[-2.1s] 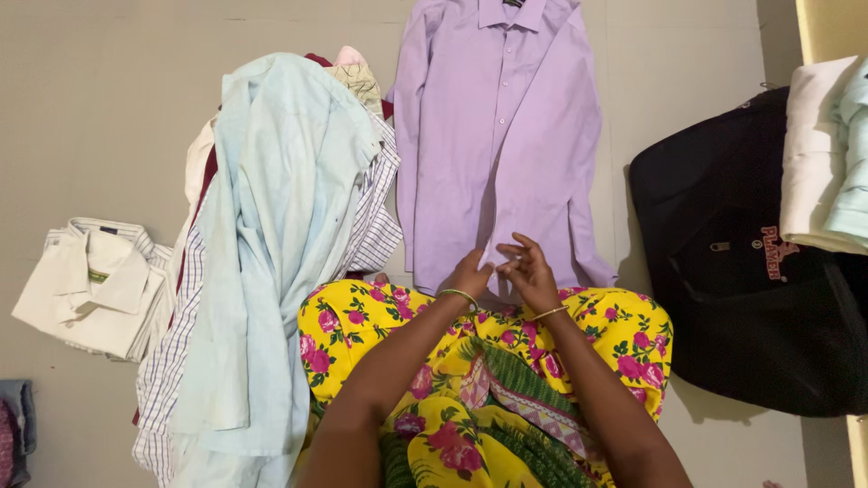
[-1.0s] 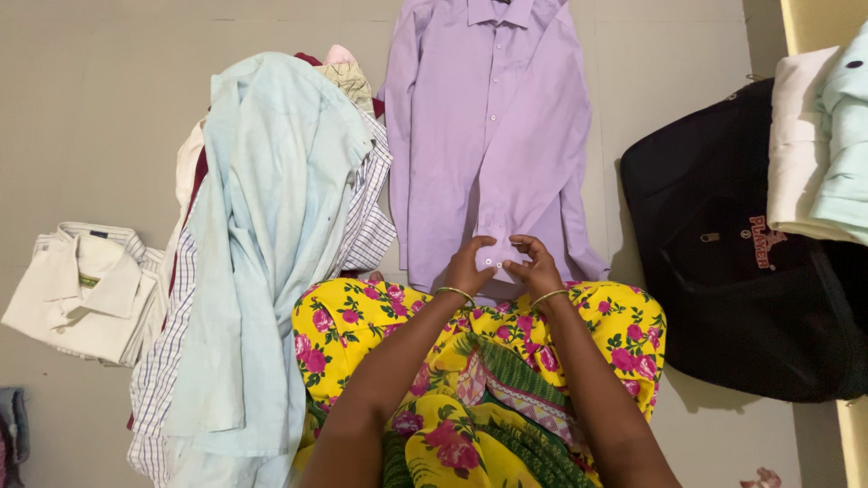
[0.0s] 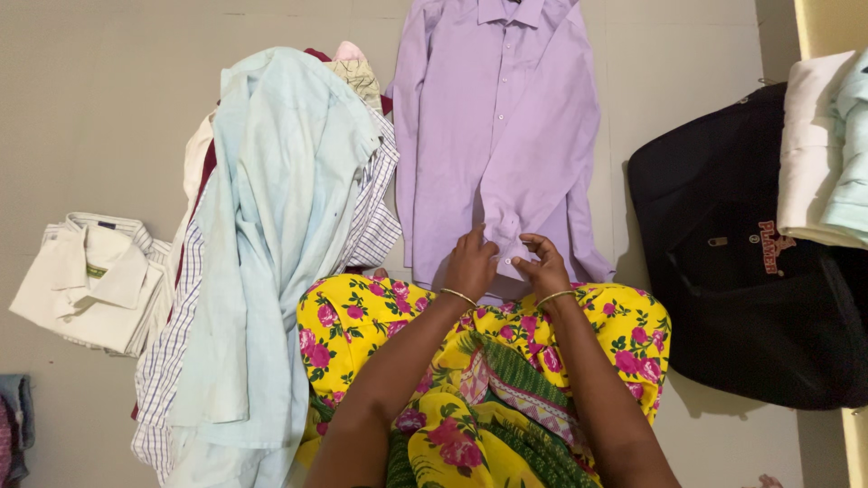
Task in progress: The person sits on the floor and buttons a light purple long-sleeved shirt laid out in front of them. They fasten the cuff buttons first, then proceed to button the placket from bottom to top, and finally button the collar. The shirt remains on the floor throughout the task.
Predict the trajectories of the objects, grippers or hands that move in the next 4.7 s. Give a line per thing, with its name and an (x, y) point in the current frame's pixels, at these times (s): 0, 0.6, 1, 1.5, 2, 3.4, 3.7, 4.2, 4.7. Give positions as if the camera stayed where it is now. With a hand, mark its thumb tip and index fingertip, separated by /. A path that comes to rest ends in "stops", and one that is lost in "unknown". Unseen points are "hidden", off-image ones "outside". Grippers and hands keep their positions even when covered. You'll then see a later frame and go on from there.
left hand: (495, 261)/(497, 248) (497, 268)/(498, 258) (494, 263)/(493, 255) (502, 266)/(498, 260) (504, 265)/(502, 257) (501, 261)/(498, 258) (500, 263)/(498, 260) (500, 263)/(496, 260) (485, 241)/(481, 240)
right hand: (514, 262)/(521, 238) (516, 262)/(525, 234) (507, 264)/(519, 232) (506, 270)/(517, 233) (510, 264)/(525, 233) (511, 268)/(519, 230) (510, 270)/(518, 230) (508, 274)/(516, 229) (524, 260)/(545, 220)

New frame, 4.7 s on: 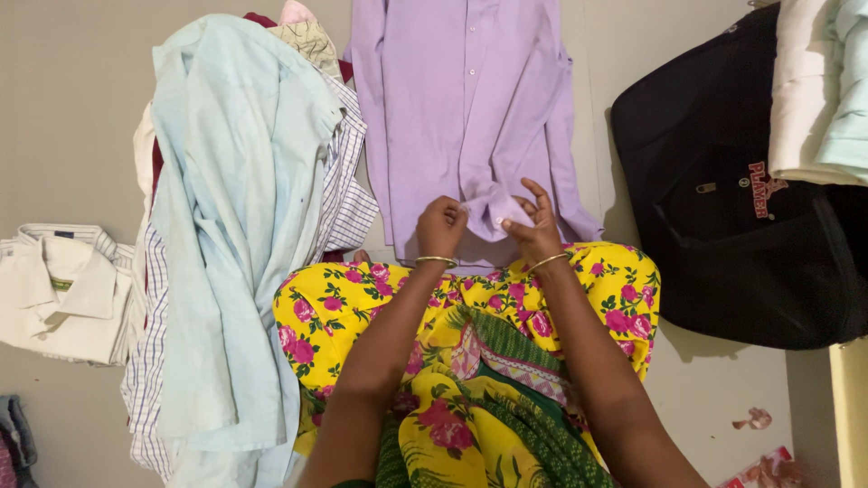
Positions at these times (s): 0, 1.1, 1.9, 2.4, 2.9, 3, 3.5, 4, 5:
left hand: (463, 210)/(459, 209) (403, 187)/(391, 181) (397, 218)/(379, 208) (395, 212)/(380, 206) (409, 198)/(396, 203) (401, 192)/(392, 202) (333, 152)/(333, 158) (341, 135)/(338, 125) (465, 212)/(464, 215)
right hand: (505, 226)/(524, 182) (552, 215)/(549, 204) (524, 233)/(526, 204) (520, 233)/(522, 210) (518, 233)/(519, 210) (517, 232)/(519, 210) (515, 233)/(514, 212) (514, 233)/(514, 211) (474, 248)/(473, 212)

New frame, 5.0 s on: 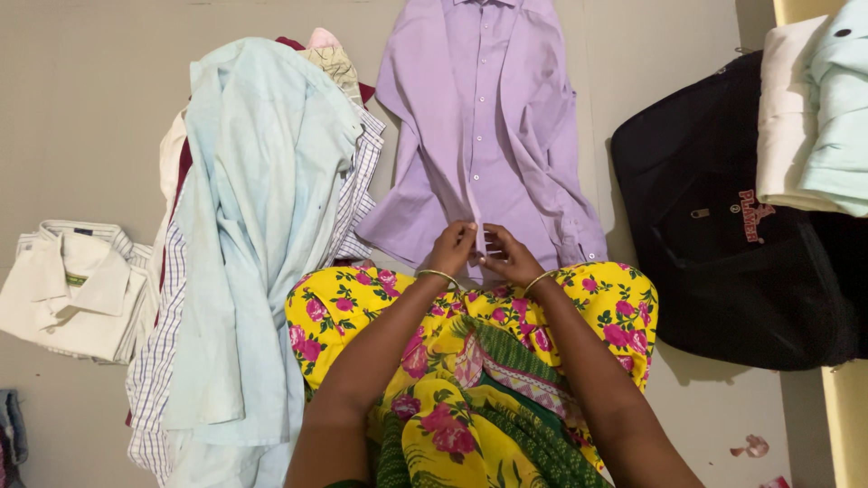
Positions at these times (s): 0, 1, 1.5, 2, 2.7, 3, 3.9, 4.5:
left hand: (474, 227)/(473, 230) (481, 247)/(475, 236) (480, 247)/(475, 233) (477, 246)/(479, 232) (478, 239)/(478, 229) (479, 234)/(473, 228) (482, 236)/(476, 238) (480, 244)/(478, 236)
right hand: (482, 262)/(482, 228) (491, 248)/(484, 236) stops

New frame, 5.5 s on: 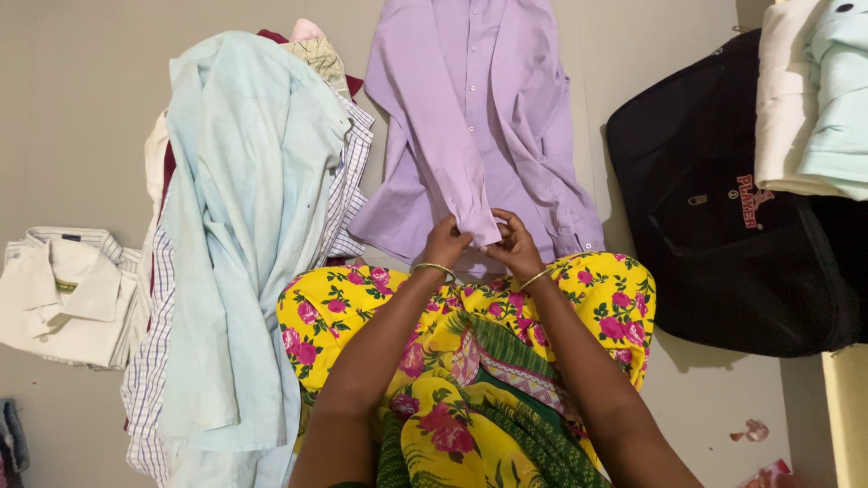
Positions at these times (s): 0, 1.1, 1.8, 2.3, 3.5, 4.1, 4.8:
left hand: (471, 236)/(468, 229) (482, 244)/(475, 242) (488, 242)/(473, 236) (485, 238)/(473, 235) (479, 226)/(478, 231) (484, 234)/(474, 234) (480, 236)/(473, 231)
right hand: (482, 250)/(489, 211) (484, 246)/(496, 211) (486, 244)/(496, 210) (486, 242)/(498, 214) (492, 232)/(503, 204) (486, 235)/(499, 205) (485, 239)/(498, 208)

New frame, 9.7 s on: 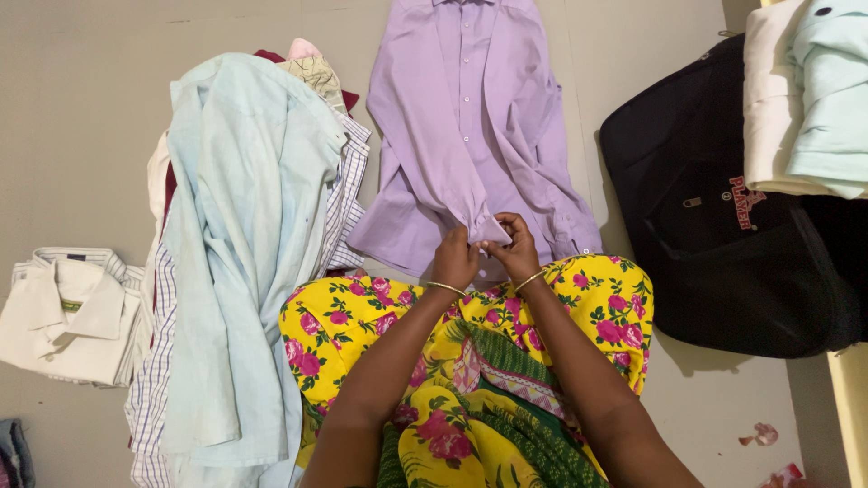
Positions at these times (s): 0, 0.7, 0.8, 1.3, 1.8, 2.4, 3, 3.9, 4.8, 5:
left hand: (477, 243)/(466, 234) (481, 244)/(467, 241) (481, 243)/(466, 242) (473, 242)/(462, 238) (471, 239)/(458, 228) (478, 232)/(458, 213) (471, 229)/(446, 212) (462, 224)/(442, 206) (284, 192)/(247, 190) (333, 187)/(297, 166)
right hand: (483, 244)/(493, 220) (483, 242)/(492, 217) (482, 243)/(491, 217) (481, 244)/(489, 218) (480, 244)/(487, 218) (477, 252)/(479, 224) (470, 261)/(468, 228) (468, 269)/(460, 237) (504, 244)/(497, 222) (500, 261)/(489, 238)

